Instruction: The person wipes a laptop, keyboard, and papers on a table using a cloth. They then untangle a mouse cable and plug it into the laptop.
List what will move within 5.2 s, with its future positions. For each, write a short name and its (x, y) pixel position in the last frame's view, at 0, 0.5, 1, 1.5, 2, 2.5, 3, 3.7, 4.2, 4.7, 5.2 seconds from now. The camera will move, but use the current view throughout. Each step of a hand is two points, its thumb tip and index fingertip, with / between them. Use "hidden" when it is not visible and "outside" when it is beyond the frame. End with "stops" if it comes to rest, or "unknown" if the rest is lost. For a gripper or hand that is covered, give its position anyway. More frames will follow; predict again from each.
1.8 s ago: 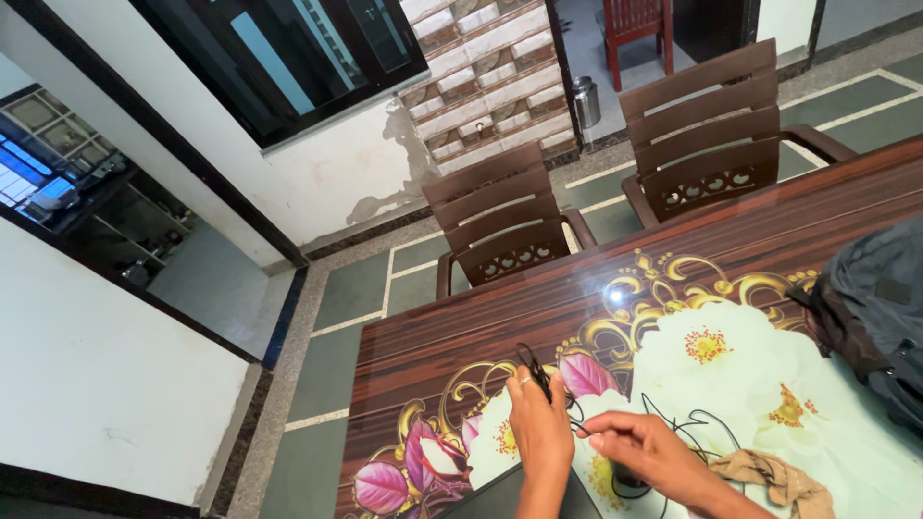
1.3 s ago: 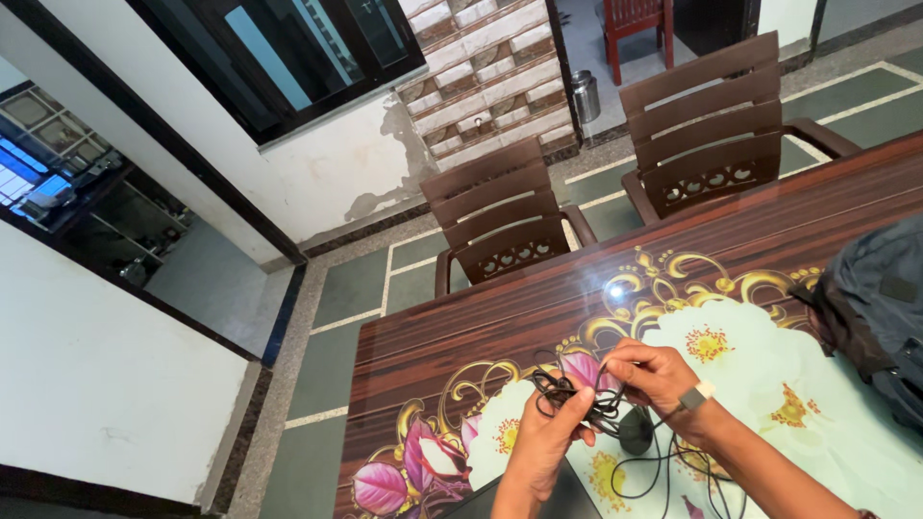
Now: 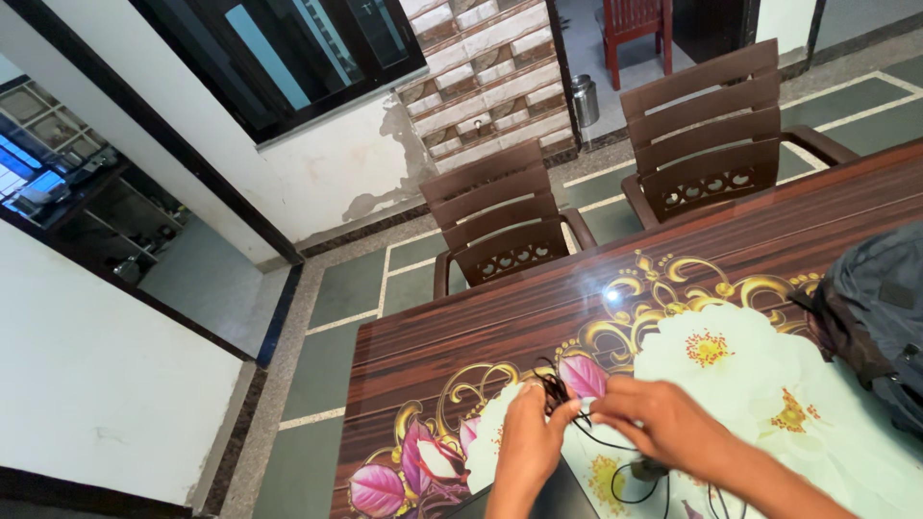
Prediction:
black computer mouse: (650, 467) (653, 463) (649, 507) (663, 484) (628, 473) (633, 433) (728, 377) (717, 383) stops
black mouse cable: (560, 395) (589, 379) (579, 380) (605, 387) (579, 389) (593, 356) (660, 328) (602, 381) (610, 419) (593, 444) (591, 456)
left hand: (576, 404)/(558, 401) (590, 387)/(582, 376) (569, 408)/(578, 388) (581, 437)/(581, 402) (570, 372)/(563, 365) (500, 367)/(507, 355) (619, 403)/(618, 399) (583, 447)/(579, 443) (576, 479)/(569, 472) (577, 488)/(570, 482) (579, 484)/(578, 480)
right hand: (598, 423)/(597, 413) (600, 378)/(596, 384) (597, 398)/(594, 416) (606, 378)/(610, 408) (583, 378)/(586, 407) (592, 355)/(594, 358) (664, 344)/(674, 332) (611, 389)/(606, 378) (618, 429)/(618, 423) (619, 457)/(594, 439) (602, 469)/(583, 453)

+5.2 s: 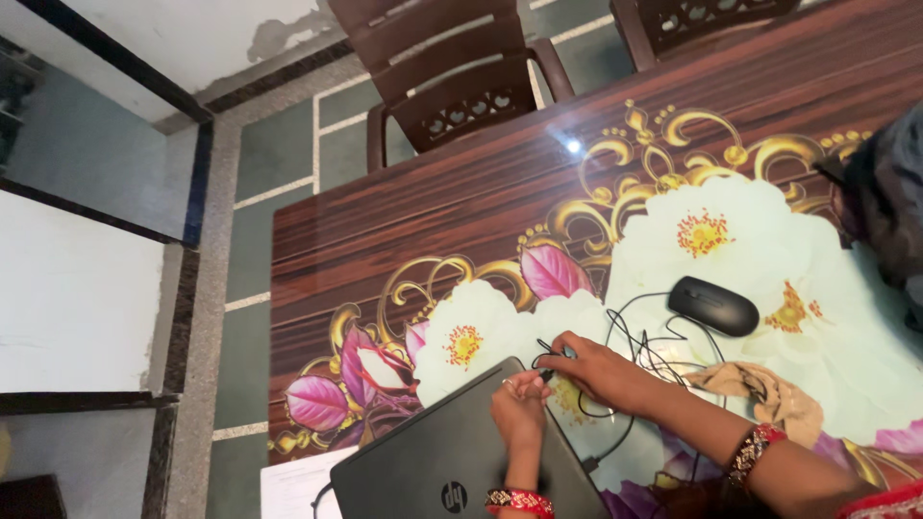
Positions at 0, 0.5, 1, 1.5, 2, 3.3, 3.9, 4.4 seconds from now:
black mouse cable: (552, 358) (558, 367) (557, 375) (560, 382) (556, 392) (562, 412) (553, 412) (546, 414)
left hand: (539, 380)/(538, 375) (535, 408)/(512, 387) (545, 455)/(489, 391) (542, 456)/(488, 393) stops
right hand: (565, 378)/(544, 363) (568, 392)/(555, 379) (572, 408)/(565, 399) (568, 412)/(566, 406) (567, 422)/(561, 412) (573, 435)/(571, 423) (567, 433)/(569, 429) (566, 440)/(569, 438)

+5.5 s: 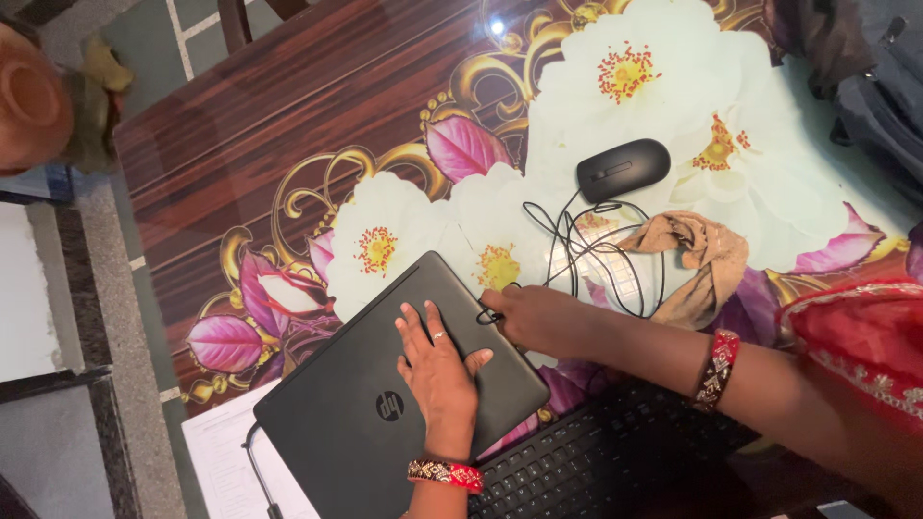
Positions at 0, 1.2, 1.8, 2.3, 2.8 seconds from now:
black mouse cable: (490, 314) (488, 306) (488, 309) (491, 302) (507, 291)
left hand: (489, 352)/(424, 303) (484, 351)/(422, 303) (484, 350)/(421, 302) (513, 344)/(489, 314) (505, 330)/(498, 318)
right hand: (517, 339)/(518, 330) (527, 325)/(526, 322) (511, 328)/(517, 323) (516, 332)/(508, 321) (523, 325)/(509, 312)

